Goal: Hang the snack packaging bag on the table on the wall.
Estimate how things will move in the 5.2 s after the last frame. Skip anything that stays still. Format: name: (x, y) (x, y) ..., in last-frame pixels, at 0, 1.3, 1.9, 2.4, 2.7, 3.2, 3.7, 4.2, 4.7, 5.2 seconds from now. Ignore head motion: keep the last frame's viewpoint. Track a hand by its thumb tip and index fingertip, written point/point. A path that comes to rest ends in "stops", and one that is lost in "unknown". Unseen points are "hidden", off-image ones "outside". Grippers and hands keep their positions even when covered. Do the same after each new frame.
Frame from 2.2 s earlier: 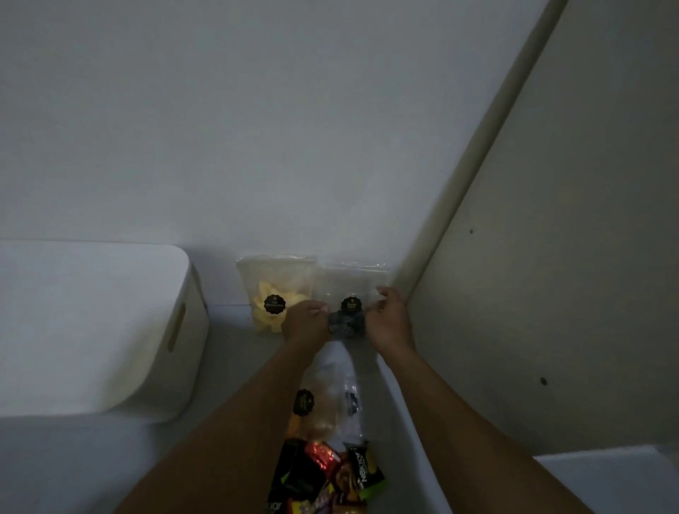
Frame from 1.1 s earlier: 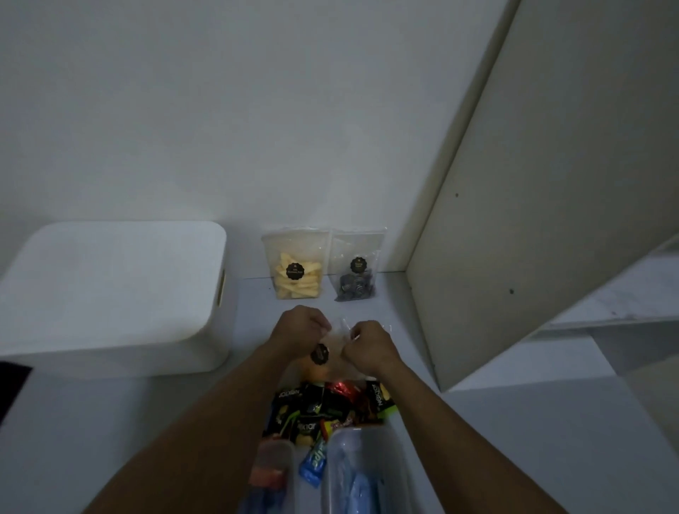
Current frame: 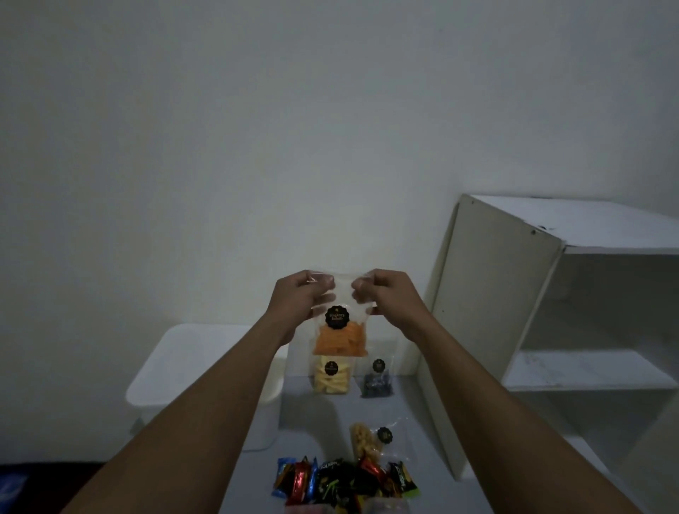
clear bag of orange snacks: (339, 316) (338, 310) (340, 303) (349, 296) (356, 293) (360, 291) (361, 293) (356, 295) (362, 306) (360, 307)
left hand: (330, 280)/(332, 280) (335, 262)/(335, 265) (341, 261)/(340, 264) (342, 253)/(340, 258) (353, 249)/(352, 253) (346, 247)/(346, 249) (357, 248)/(358, 251) (348, 242)/(338, 245) (350, 263)/(348, 267) (356, 270)/(353, 273)
right hand: (357, 283)/(356, 289) (349, 265)/(351, 268) (368, 266)/(368, 269) (374, 257)/(375, 262) (374, 252)/(371, 257) (376, 251)/(376, 256) (368, 248)/(369, 253) (380, 254)/(380, 262) (371, 271)/(372, 278) (368, 274)/(370, 278)

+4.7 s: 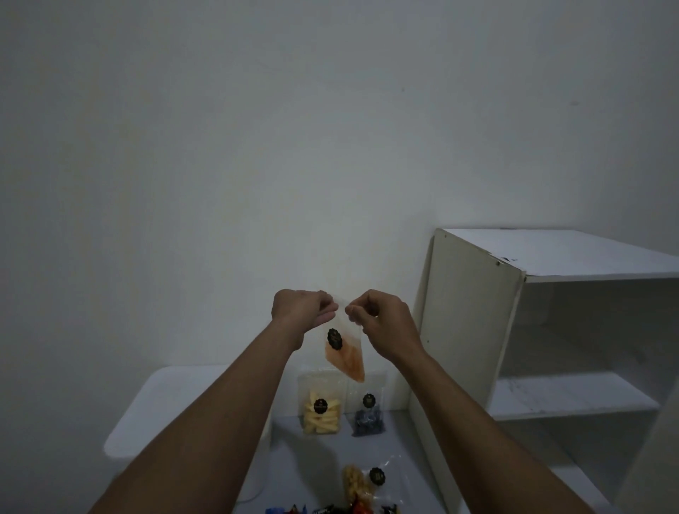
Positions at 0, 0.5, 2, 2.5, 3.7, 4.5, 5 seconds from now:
clear bag of orange snacks: (343, 341) (341, 342) (332, 394) (324, 417) stops
clear bag of golden-brown snacks: (372, 480) (372, 480) (372, 480) (372, 480) (376, 473) (358, 373) (347, 329)
left hand: (330, 300)/(328, 303) (335, 306)/(333, 309) (319, 385)/(313, 379) (312, 415)/(313, 419) (356, 472)/(362, 471) (353, 365)/(354, 370) (345, 298)/(345, 299)
right hand: (349, 306)/(350, 313) (346, 309)/(349, 313) (356, 384)/(348, 386) (344, 404)/(340, 403) (393, 477)/(400, 459) (365, 361)/(374, 354) (362, 295)/(363, 301)

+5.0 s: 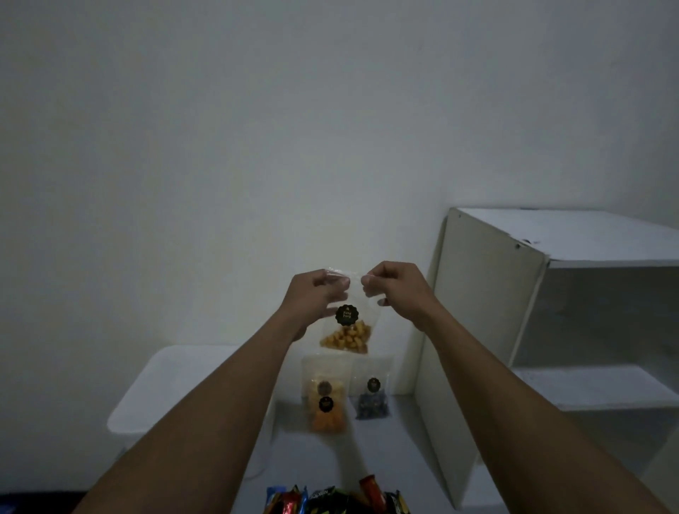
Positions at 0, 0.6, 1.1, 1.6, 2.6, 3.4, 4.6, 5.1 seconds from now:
clear bag of golden-brown snacks: (348, 314) (353, 303) (362, 302) (355, 300) (346, 295) (364, 297) (348, 301) (344, 298)
left hand: (348, 280)/(347, 282) (345, 261)/(346, 264) (346, 256)/(347, 260) (347, 256)/(352, 259) (353, 253)/(350, 262) (358, 249)/(360, 261) (349, 259)/(347, 270) (346, 265)/(348, 269)
right hand: (365, 278)/(366, 284) (381, 267)/(381, 270) (378, 263)/(378, 267) (365, 261)/(363, 265) (370, 262)/(370, 266) (389, 261)/(388, 267) (363, 267)/(364, 274) (351, 268)/(358, 272)

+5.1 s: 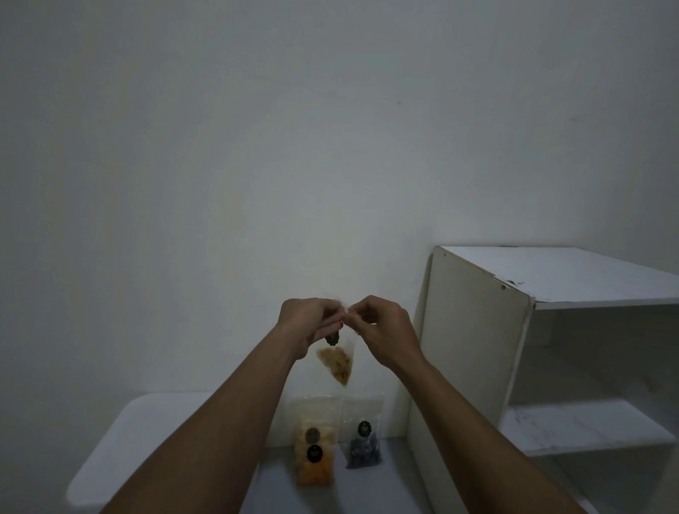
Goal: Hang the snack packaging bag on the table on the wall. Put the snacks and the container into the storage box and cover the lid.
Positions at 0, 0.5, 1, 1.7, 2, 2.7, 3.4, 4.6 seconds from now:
clear bag of golden-brown snacks: (336, 347) (343, 355) (336, 378) (367, 432) (366, 447) (367, 445) (361, 451) (361, 451)
left hand: (336, 309)/(338, 312) (336, 326)/(340, 326) (340, 340)/(344, 345) (353, 429)/(357, 432) (354, 451)/(358, 456) (354, 450)/(355, 448) (279, 393)/(260, 389) (140, 445)/(107, 446)
right hand: (342, 312)/(349, 316) (354, 327)/(347, 335) (341, 361)/(348, 365) (389, 422)/(380, 420) (383, 440)/(386, 433) (390, 442)/(388, 435) (310, 392)/(330, 394) (223, 434)/(256, 433)

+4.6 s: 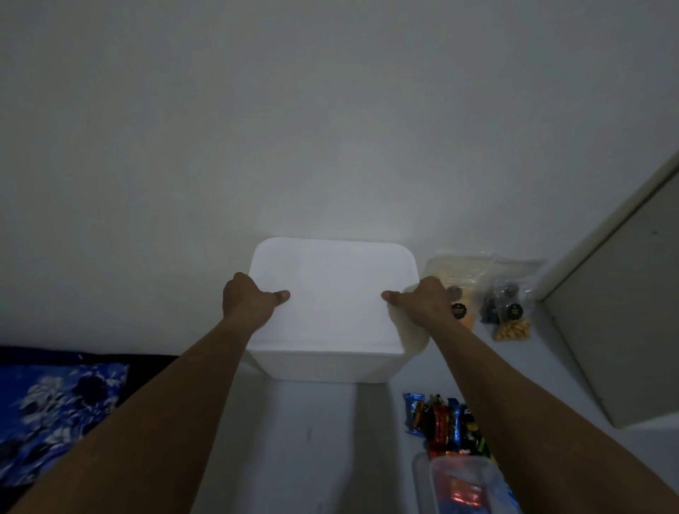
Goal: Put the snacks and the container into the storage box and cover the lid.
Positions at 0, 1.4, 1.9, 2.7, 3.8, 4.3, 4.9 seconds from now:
white storage box lid: (332, 293) (330, 284) (331, 273) (319, 373) (301, 482) (302, 483) (257, 434)
left hand: (290, 293)/(251, 289) (282, 278)/(248, 260) (276, 262)/(245, 235) (243, 402)/(201, 347) (235, 500)/(210, 460) (244, 493)/(210, 455) (433, 447)/(398, 378)
right hand: (385, 292)/(417, 293) (388, 276)/(422, 269) (393, 272)/(418, 259) (418, 389)/(429, 353) (362, 513)/(398, 467) (366, 504)/(386, 473) (485, 463)/(515, 427)

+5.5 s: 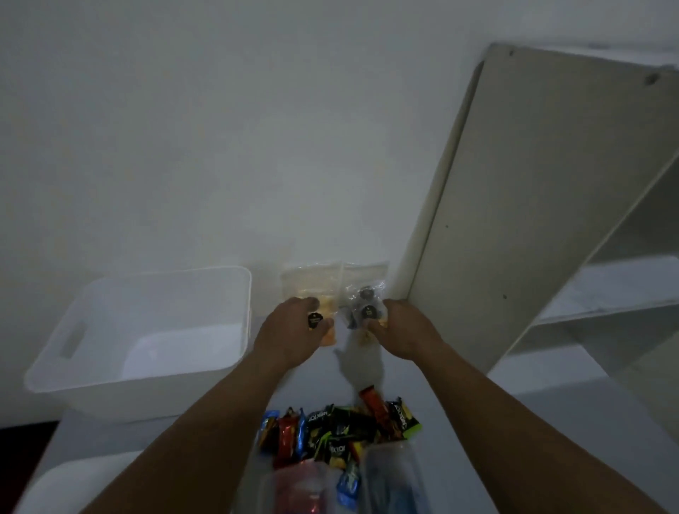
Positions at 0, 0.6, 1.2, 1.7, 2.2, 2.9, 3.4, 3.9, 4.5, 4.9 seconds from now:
clear bag of orange snacks: (319, 318) (317, 319) (325, 323) (306, 284) (165, 257) (96, 291) (126, 310) (207, 319) (216, 322) (219, 329)
clear bag of golden-brown snacks: (368, 312) (368, 312) (367, 314) (365, 284) (245, 247) (161, 306) (180, 311) (190, 301) (190, 301) hidden
left hand: (330, 318)/(315, 302) (312, 304)/(293, 290) (318, 307)/(319, 305) (299, 257)/(303, 254) (135, 225)/(163, 211) (83, 260)/(100, 255) (119, 280)/(132, 279) (196, 297)/(208, 295) (212, 295)/(211, 290) (244, 261)/(243, 259)
right hand: (367, 320)/(379, 317) (371, 300)/(381, 283) (380, 297)/(374, 298) (371, 257)/(364, 257) (287, 214)/(258, 198) (203, 278)/(193, 276) (232, 288)/(224, 285) (244, 290)/(253, 268) (226, 289)/(249, 269) (285, 281)/(301, 263)

